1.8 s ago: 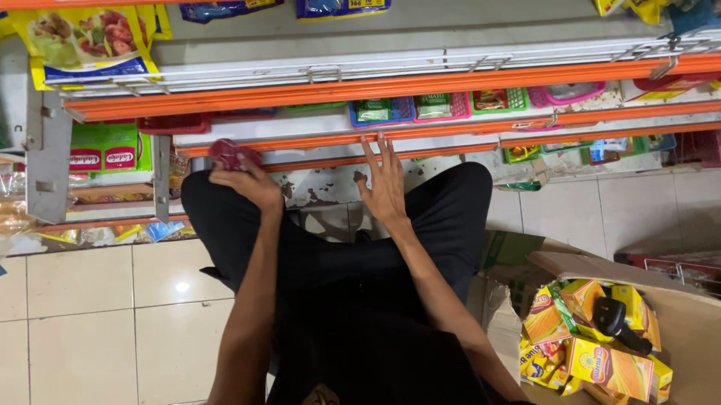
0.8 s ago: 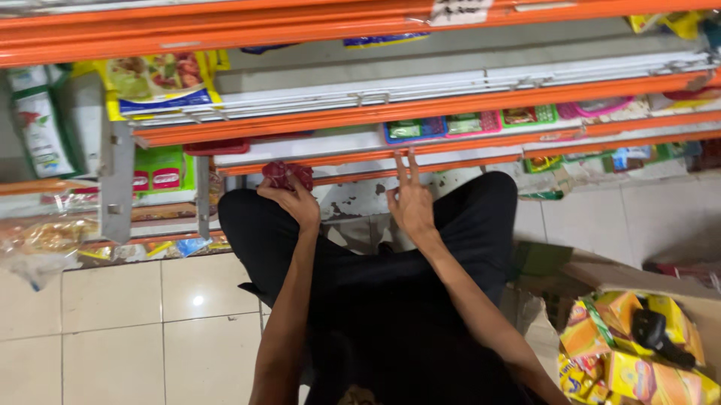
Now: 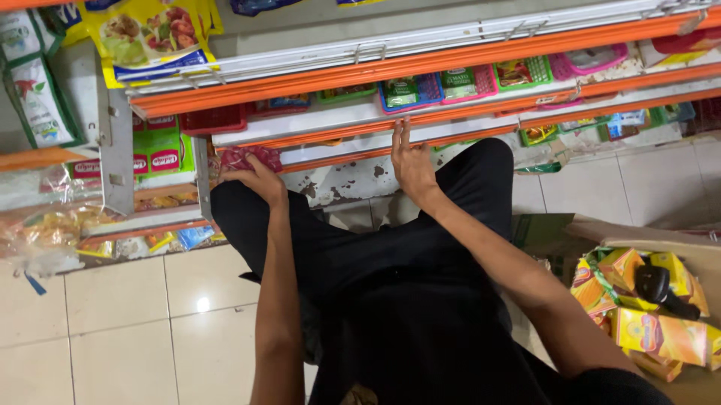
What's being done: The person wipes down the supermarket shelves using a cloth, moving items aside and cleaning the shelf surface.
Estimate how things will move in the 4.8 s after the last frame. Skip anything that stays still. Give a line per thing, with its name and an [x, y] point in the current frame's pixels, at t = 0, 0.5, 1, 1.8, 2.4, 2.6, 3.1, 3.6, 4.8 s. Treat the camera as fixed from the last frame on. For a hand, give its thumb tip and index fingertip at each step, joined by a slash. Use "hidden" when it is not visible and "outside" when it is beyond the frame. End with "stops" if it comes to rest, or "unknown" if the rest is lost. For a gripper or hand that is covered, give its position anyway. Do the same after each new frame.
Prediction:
red checkered cloth: [248, 160] [255, 158] [266, 156] [271, 154] [269, 153] [269, 152] [271, 154] [271, 157] [294, 139]
left hand: [245, 154]/[219, 169] [248, 155]/[226, 160] [260, 151]/[244, 152] [269, 150]/[252, 150] [263, 149]/[249, 150] [262, 148]/[247, 150] [266, 151]/[252, 151] [267, 154]/[251, 153] [293, 135]/[277, 130]
right hand: [407, 158]/[402, 121] [394, 164]/[401, 119] [390, 160]/[392, 119] [391, 159]/[393, 121] [383, 129]/[388, 115] [384, 122]/[388, 115] [396, 135]/[390, 120] [398, 141]/[389, 127] [386, 174]/[387, 160]

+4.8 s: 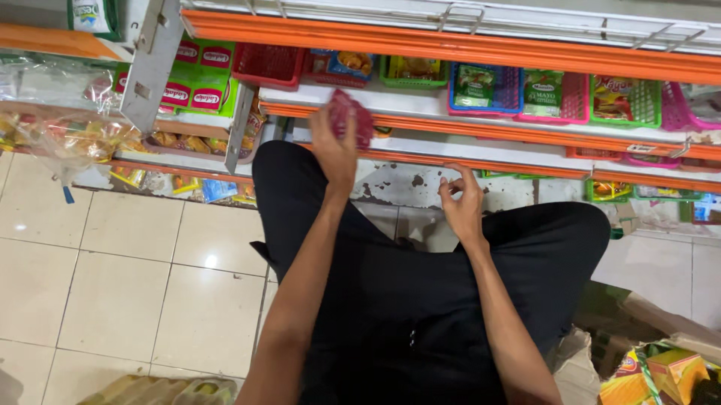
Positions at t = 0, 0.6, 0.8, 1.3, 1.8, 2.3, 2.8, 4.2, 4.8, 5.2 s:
red checkered cloth: [350, 118] [431, 122] [448, 125] [457, 133] [514, 133] [561, 139] [477, 132] [632, 154] [668, 147] [565, 173]
left hand: [350, 114]/[334, 104] [436, 123]/[423, 112] [441, 130]/[439, 117] [441, 128]/[438, 121] [454, 140]/[454, 133] [452, 146]/[454, 135] [448, 158]/[456, 126] [578, 166]/[613, 152] [597, 180]/[641, 150] [575, 177]/[604, 163]
right hand: [441, 182]/[446, 167] [445, 167]/[465, 139] [443, 155]/[469, 119] [452, 149]/[472, 124] [518, 128]/[537, 128] [569, 135]/[582, 139] [487, 132]/[509, 122] [649, 154]/[672, 155] [676, 142]/[687, 144] [586, 168]/[590, 162]

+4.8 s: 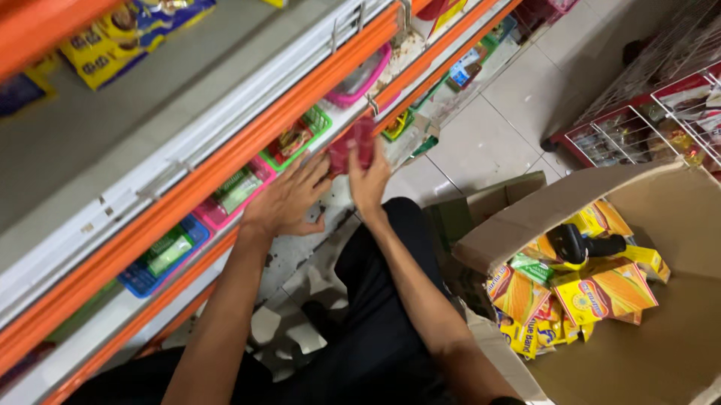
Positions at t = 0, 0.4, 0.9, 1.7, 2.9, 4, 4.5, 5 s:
red checkered cloth: [353, 146] [327, 196] [277, 301] [112, 399] [143, 346] [202, 288] [126, 363] [205, 292]
left hand: [326, 225]/[333, 173] [319, 220]/[330, 188] [272, 305]/[260, 290] [106, 390]/outside [151, 322]/[112, 362] [214, 280]/[179, 284] [112, 369]/[103, 377] [207, 295]/[194, 291]
right hand: [351, 141]/[365, 129] [335, 182]/[336, 171] [274, 312]/[271, 294] [264, 295]/[262, 286] [296, 312]/[291, 298] [273, 342]/[273, 320] [276, 357]/[272, 335] [279, 354]/[276, 331]

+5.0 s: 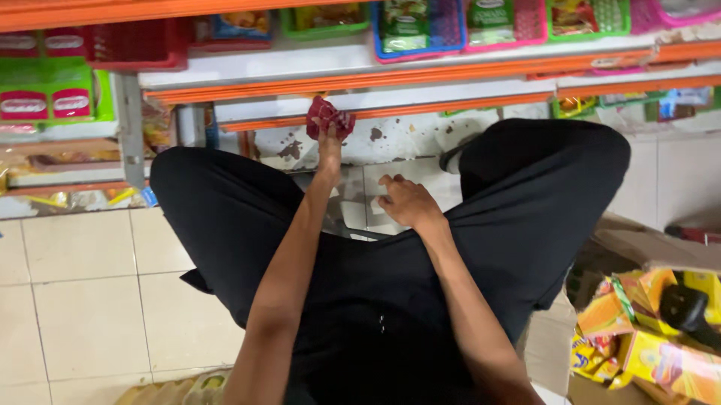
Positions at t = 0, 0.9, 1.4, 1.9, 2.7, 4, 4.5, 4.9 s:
red checkered cloth: [329, 119] [463, 104] [539, 100] [409, 119] [415, 165] [601, 247] outside outside
left hand: [333, 121]/[317, 113] [445, 104]/[451, 95] [511, 97]/[530, 91] [377, 114]/[390, 107] [375, 154]/[392, 146] [635, 207]/[647, 168] [710, 149]/[692, 149] outside
right hand: [379, 200]/[383, 183] outside/[720, 114] [718, 106]/[715, 104] [679, 85]/[676, 89] [645, 57]/[646, 61] [608, 268]/[600, 253] outside outside

